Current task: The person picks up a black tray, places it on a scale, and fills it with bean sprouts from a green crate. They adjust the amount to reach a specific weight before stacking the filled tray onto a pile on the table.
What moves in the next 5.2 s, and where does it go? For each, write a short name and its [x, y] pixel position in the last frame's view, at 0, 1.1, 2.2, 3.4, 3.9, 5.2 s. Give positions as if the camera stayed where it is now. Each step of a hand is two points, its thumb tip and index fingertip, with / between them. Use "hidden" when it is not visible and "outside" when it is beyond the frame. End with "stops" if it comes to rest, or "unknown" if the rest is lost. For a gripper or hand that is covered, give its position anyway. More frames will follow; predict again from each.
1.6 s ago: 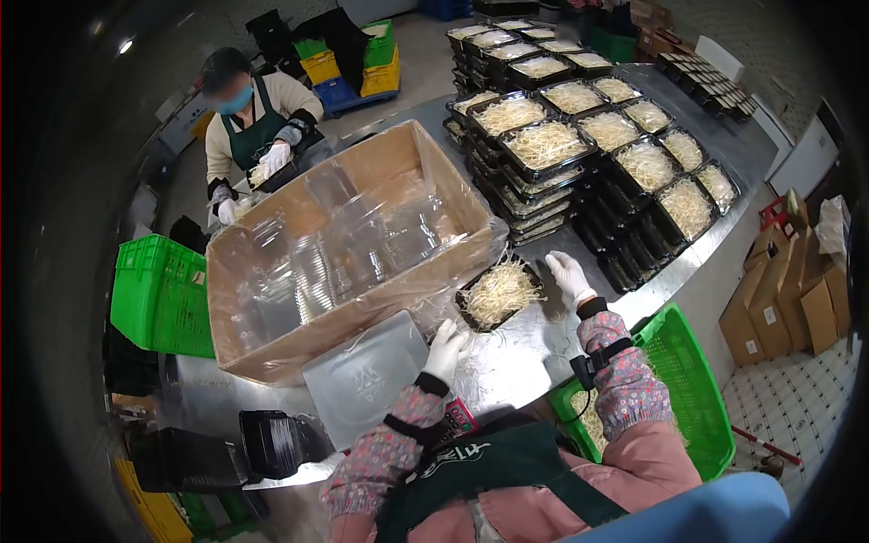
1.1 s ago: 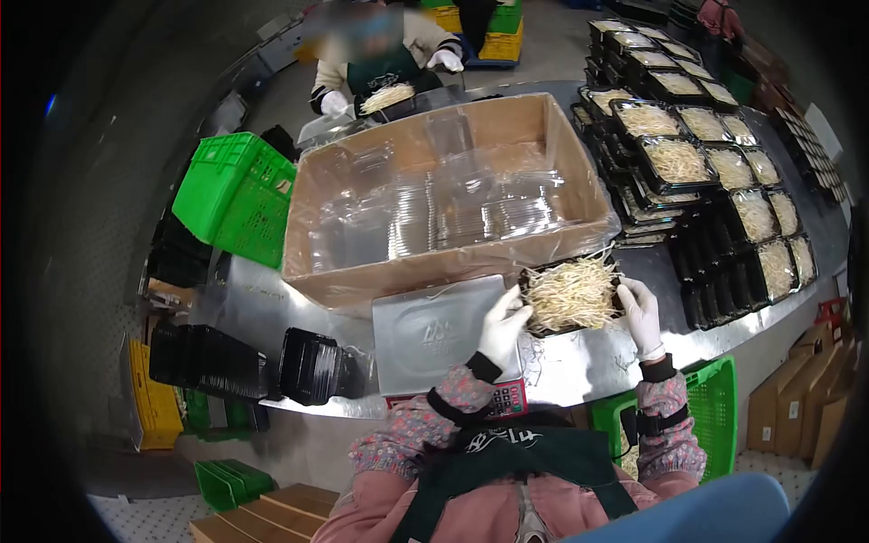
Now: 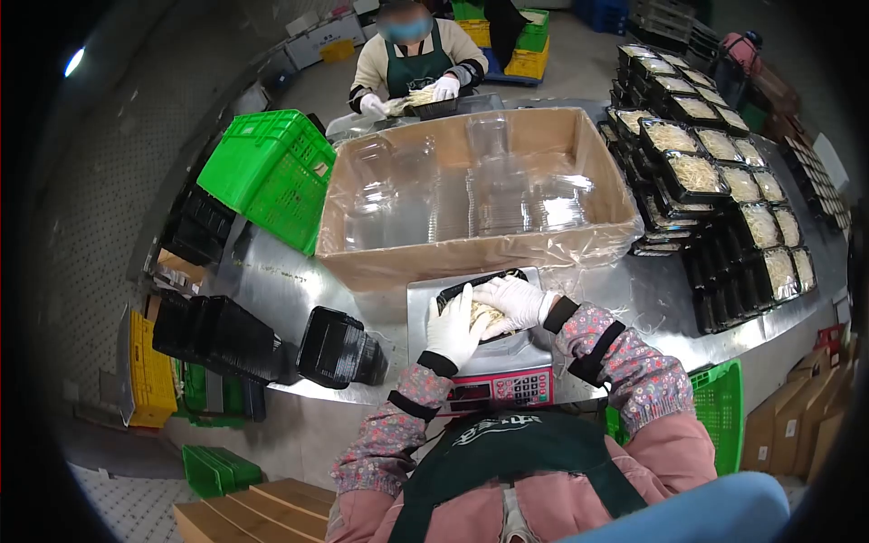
black plastic tray: [483, 307] [432, 337] [507, 306] [492, 307] stops
small handful of bean sprouts: hidden hidden hidden [700, 406] [693, 317] [511, 302]
left hand: [483, 318]/[464, 286] [451, 355]/[437, 311] [509, 301]/[514, 283] [476, 293]/[474, 278] [390, 312]/[391, 294] [503, 314]/[499, 283]
right hand: [488, 337]/[473, 294] [504, 278]/[506, 252] [725, 396]/[740, 387] [701, 414]/[701, 415] [702, 317]/[694, 310] [528, 302]/[527, 277]

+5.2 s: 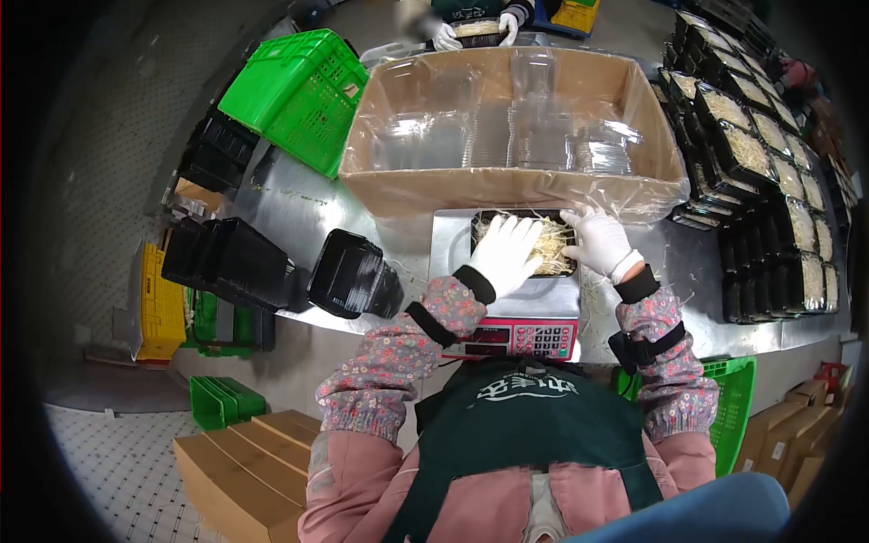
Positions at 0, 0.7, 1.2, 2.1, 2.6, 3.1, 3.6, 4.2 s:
left hand: [537, 254]/[537, 219] [516, 255]/[483, 198] [515, 249]/[512, 221] [493, 217]/[493, 198] [537, 262]/[532, 225] [491, 261]/[461, 219] [528, 245]/[522, 214] [497, 231]/[498, 212]
right hand: [566, 245]/[566, 218] [568, 214]/[569, 209] [521, 252]/[519, 229] [577, 239]/[571, 237] [527, 231]/[532, 226] [624, 130]/[632, 107] [642, 122]/[639, 116] [665, 139]/[666, 125]

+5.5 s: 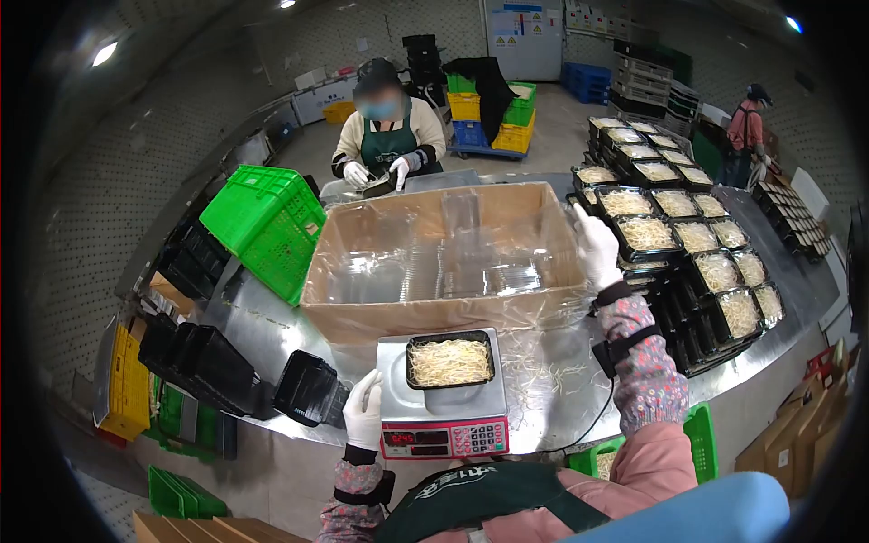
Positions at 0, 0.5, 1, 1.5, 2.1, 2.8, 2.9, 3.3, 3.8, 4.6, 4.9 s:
black plastic tray: [449, 361] [449, 361] [449, 361] [449, 361] [449, 361] [451, 366] [451, 367] [448, 363] [440, 358] [464, 373] [590, 347]
clear plastic lid: [576, 231] [473, 436] [428, 434] [353, 397] [447, 368] [451, 365] [451, 365] [448, 362] [440, 357] [465, 372] [592, 345]
clear plastic lid: [576, 233] [476, 438] [526, 364] [550, 279] hidden hidden hidden hidden hidden hidden hidden
left hand: [376, 388]/[375, 373] [447, 369]/[467, 353] [416, 406]/[411, 386] [348, 381]/[340, 380] [415, 385]/[409, 363] [415, 347]/[414, 344] [414, 348]/[412, 345] [418, 389]/[410, 390] [431, 382]/[449, 400] [454, 394]/[454, 406] [482, 391]/[484, 391]
right hand: [580, 230]/[576, 208] [485, 374]/[468, 360] [517, 344]/[510, 336] [564, 276]/[565, 257] [486, 354]/[480, 340] [473, 335]/[473, 337] [476, 335]/[475, 337] [488, 378]/[495, 376] [448, 335]/[459, 334] [474, 353]/[476, 347] [609, 351]/[609, 350]

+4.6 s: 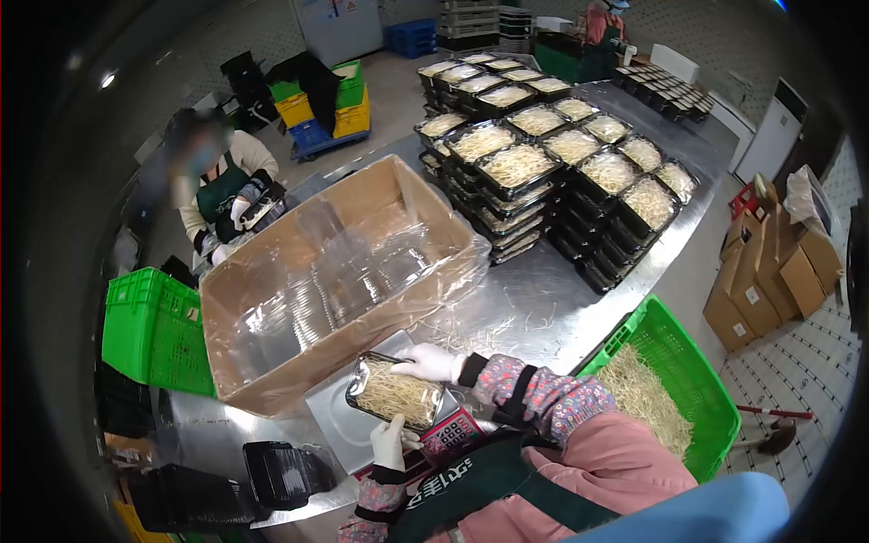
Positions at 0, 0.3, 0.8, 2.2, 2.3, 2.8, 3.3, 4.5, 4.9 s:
black plastic tray: [396, 392] [507, 301] [538, 262] stops
black plastic tray: [273, 475] [273, 475] [273, 475] [273, 475] [272, 472] [226, 467] [515, 336] stops
clear plastic lid: [396, 391] [508, 299] [539, 261] stops
left hand: [399, 416]/[407, 426] [422, 404]/[425, 400] [426, 395]/[433, 392] [296, 488]/[275, 488] [296, 489]/[283, 487] [246, 483]/[241, 485] [493, 365]/[499, 354] [615, 395]/[617, 373] [630, 373]/[632, 364]
right hand: [394, 370]/[394, 361] [529, 297]/[528, 295] [549, 267]/[561, 269] [476, 325]/[471, 302] [454, 336]/[453, 305] [506, 369]/[495, 364] [671, 393]/[674, 382] [631, 394]/[636, 385] [641, 387]/[639, 380]

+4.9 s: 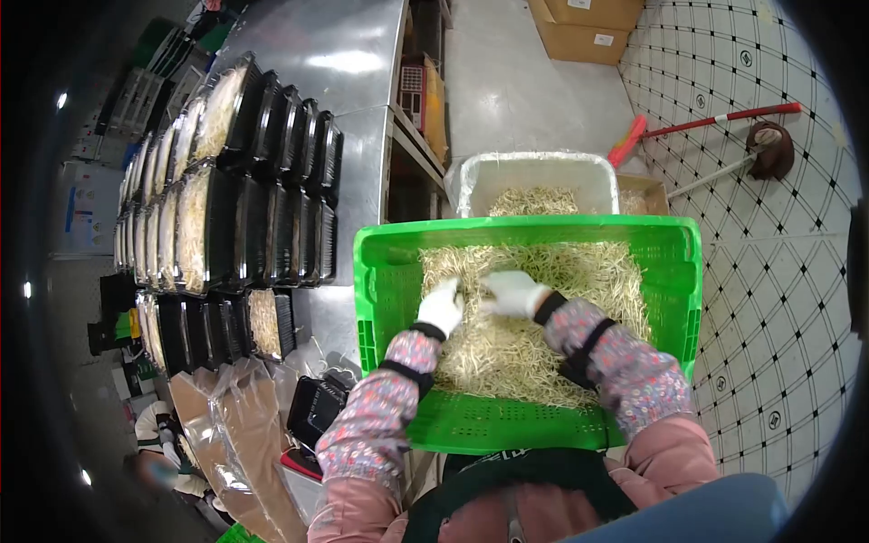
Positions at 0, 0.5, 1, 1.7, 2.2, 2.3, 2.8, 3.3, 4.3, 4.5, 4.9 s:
black plastic tray: [318, 411] [318, 411] [318, 411] [318, 411] [318, 411] [318, 411] [318, 408] [260, 472] [307, 515] stops
large handful of bean sprouts: hidden hidden hidden hidden hidden [475, 312] [469, 329] [339, 400] [308, 500] stops
left hand: [460, 302]/[457, 282] [485, 397]/[466, 341] [459, 357]/[454, 339] [439, 371]/[439, 349] [296, 445]/[276, 444] [298, 450]/[280, 454] [310, 432]/[314, 428] [270, 483]/[239, 486] [307, 524]/[286, 522] stops
right hand: [484, 311]/[484, 289] [519, 380]/[508, 337] [518, 320]/[507, 303] [462, 318]/[481, 290] [474, 357]/[451, 320] [474, 345]/[455, 308] [482, 350]/[470, 300] [354, 442]/[330, 412] [319, 527]/[300, 519] [311, 521]/[283, 514] [292, 498]/[289, 496]

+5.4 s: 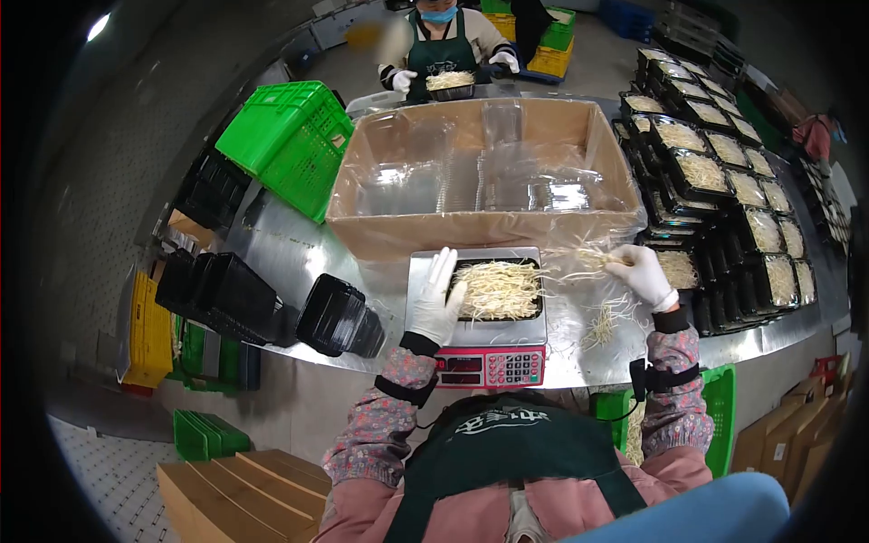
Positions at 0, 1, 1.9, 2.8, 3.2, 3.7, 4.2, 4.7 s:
black plastic tray: [331, 315] [327, 268] [600, 280] stops
small handful of bean sprouts: [592, 261] [618, 242] [594, 285] stops
left hand: [462, 286]/[450, 254] [350, 308]/[349, 303] [510, 324]/[501, 259] [499, 303]/[488, 252] [487, 313]/[477, 256] [486, 309]/[476, 254] [504, 314]/[488, 255] [510, 299]/[501, 268]
right hand: [608, 268]/[609, 262] [634, 260]/[634, 252] [628, 287]/[636, 270] [614, 283]/[617, 276] [502, 324]/[505, 315] [566, 313]/[567, 308] [544, 282]/[552, 265] [495, 282]/[511, 249]

